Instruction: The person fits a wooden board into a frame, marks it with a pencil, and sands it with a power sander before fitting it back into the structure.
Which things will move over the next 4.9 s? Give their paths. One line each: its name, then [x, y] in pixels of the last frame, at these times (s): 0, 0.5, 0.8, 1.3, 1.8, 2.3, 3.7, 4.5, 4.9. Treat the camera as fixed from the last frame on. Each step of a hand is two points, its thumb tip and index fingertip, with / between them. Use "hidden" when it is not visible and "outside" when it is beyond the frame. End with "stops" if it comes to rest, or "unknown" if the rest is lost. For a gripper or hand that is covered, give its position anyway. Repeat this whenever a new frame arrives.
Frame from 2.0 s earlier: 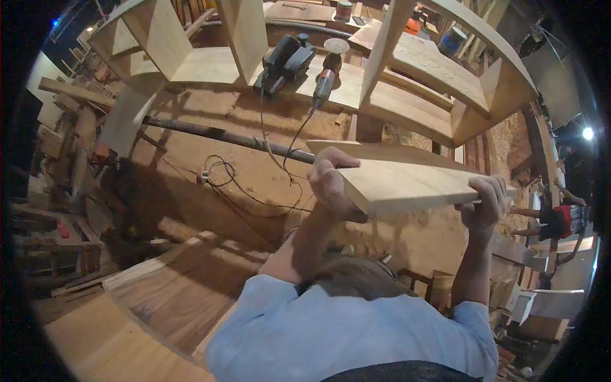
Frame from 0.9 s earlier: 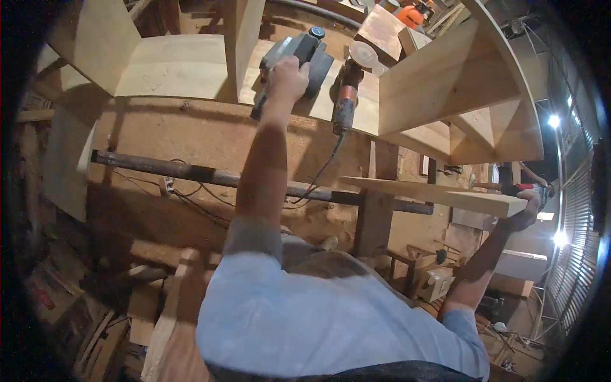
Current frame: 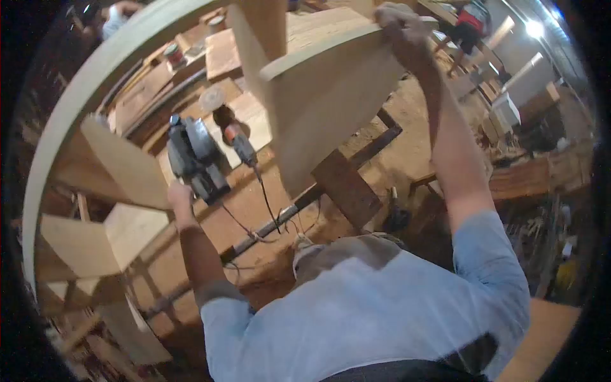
light wooden board: [329, 100] [346, 92] [346, 91] [374, 55] [361, 57] [349, 46] hidden [358, 65] [369, 51]
left hand: [182, 185]/[179, 185] [207, 179]/[214, 182] [232, 112]/[249, 118] [278, 32]/[265, 49] [272, 47]/[252, 48] [283, 32]/[265, 47] unknown
right hand: [379, 16]/[385, 27] [404, 14]/[395, 20] [423, 24]/[418, 20] [429, 12]/[421, 15] [412, 9]/[410, 4] [401, 5]/[405, 5] unknown

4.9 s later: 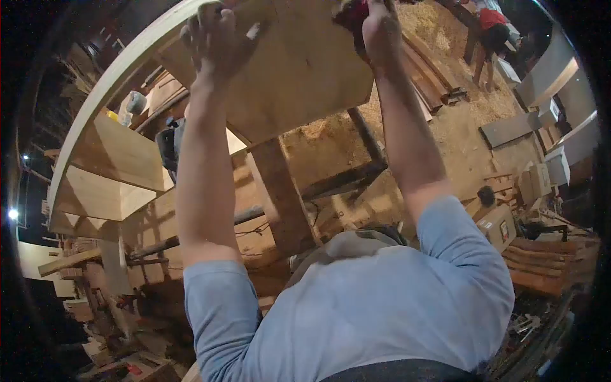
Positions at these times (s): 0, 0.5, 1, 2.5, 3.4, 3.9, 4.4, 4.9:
light wooden board: [286, 72] [290, 72] [296, 57] [284, 64] [277, 67] stops
red pencil: [351, 10] [350, 39] [339, 36] [328, 30] [314, 35] [318, 29] [313, 29] hidden
left hand: [265, 23]/[229, 8] [269, 12]/[232, 15] [263, 11]/[229, 20] outside/[241, 12] outside/[240, 6] outside/[237, 8] stops
right hand: outside [339, 40]/[335, 25] [324, 30]/[324, 20] [313, 22]/[314, 19] [301, 25]/[307, 23] [302, 19]/[307, 22] [306, 23]/[312, 25] [312, 18]/[315, 15]

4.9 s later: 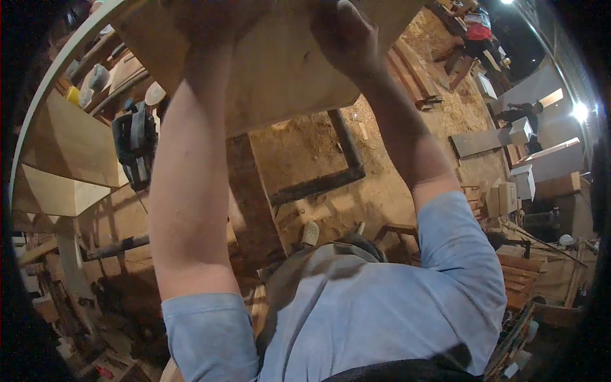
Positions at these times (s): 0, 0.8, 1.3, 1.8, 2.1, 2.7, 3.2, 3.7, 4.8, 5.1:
light wooden board: [272, 57] [279, 57] [272, 54] [267, 51] [270, 50] [276, 70] [315, 176] [298, 194] [256, 218] [256, 218]
red pencil: hidden hidden [369, 33] [341, 20] [358, 28] hidden hidden hidden [261, 257] [165, 253]
left hand: outside outside outside outside outside [183, 36]/[158, 33] [247, 268]/[251, 276] [248, 267]/[243, 259] [223, 283]/[218, 273] [162, 257]/[162, 253]
right hand: [329, 6]/[332, 4] [322, 20]/[333, 16] [342, 9]/[349, 0] outside [345, 9]/outside [414, 92]/[414, 82] [451, 186]/[436, 171] [367, 248]/[358, 244] [264, 263]/[263, 255] [170, 259]/[170, 242]

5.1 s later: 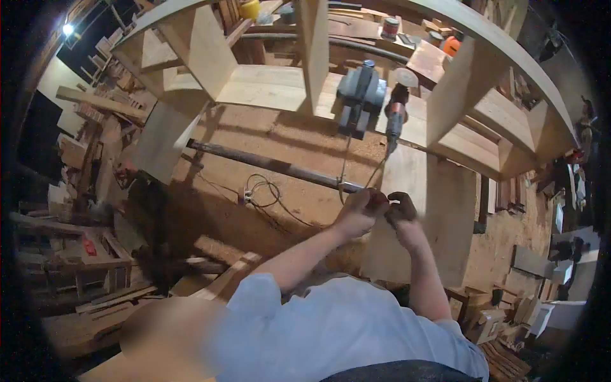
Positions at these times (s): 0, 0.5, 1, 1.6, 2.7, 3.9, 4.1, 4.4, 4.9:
light wooden board: [425, 215] [425, 215] [425, 215] [425, 215] [425, 215] [405, 235] [406, 238] [413, 233] [421, 233]
orange and gray disc sander: [396, 110] [396, 110] [396, 110] [401, 121] [457, 285] [471, 307] [475, 297] [481, 292] [488, 310]

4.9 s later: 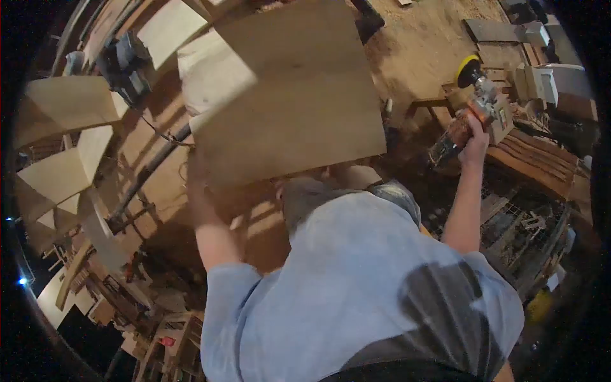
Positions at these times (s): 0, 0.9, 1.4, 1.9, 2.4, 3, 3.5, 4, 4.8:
light wooden board: [282, 95] [287, 82] [281, 100] [282, 92] [286, 88] [289, 81] [280, 100] [283, 86] [280, 81]
orange and gray disc sander: [465, 122] [322, 153] [294, 172] [266, 197] [357, 140] [424, 97] [303, 160] [254, 178] [414, 83]
left hand: [195, 141]/[203, 151] [216, 86]/[214, 87] [213, 85]/[210, 88] [215, 83]/[210, 89] [212, 98]/[208, 107] [210, 107]/[199, 112] [209, 86]/[214, 98] [209, 89]/[217, 100] [204, 90]/[208, 111]
right hand: [474, 115]/[470, 107] [328, 178]/[340, 155] [303, 197]/[321, 176] [286, 216]/[298, 196] [353, 164]/[372, 150] [415, 117]/[418, 113] [317, 181]/[326, 165] [276, 201]/[285, 191] [411, 106]/[412, 96]

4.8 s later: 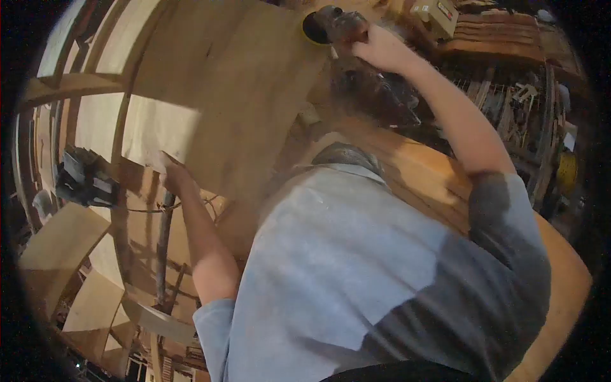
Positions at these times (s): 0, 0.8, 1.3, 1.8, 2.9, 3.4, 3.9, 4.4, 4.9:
light wooden board: [220, 100] [218, 98] [235, 108] [233, 102] [228, 110] [228, 109] [223, 93] [224, 94] [214, 124]
orange and gray disc sander: [342, 29] [355, 36] [310, 115] [254, 205] [293, 63] [248, 174] [264, 112] [319, 18] [269, 62]
left hand: [161, 153]/[176, 165] [168, 159]/[166, 166] [163, 148]/[178, 151] [181, 149]/[171, 148] [157, 148]/[166, 145] [161, 144]/[173, 152] [194, 165]/[190, 162] [222, 171]/[211, 164] [218, 206]/[218, 193]
right hand: [352, 50]/[348, 40] [359, 58]/[357, 47] [323, 139]/[325, 119] [281, 216]/[278, 191] [309, 81]/[307, 70] [269, 192]/[266, 162] [284, 135]/[279, 113] [327, 38]/[328, 26] [288, 76]/[286, 60]

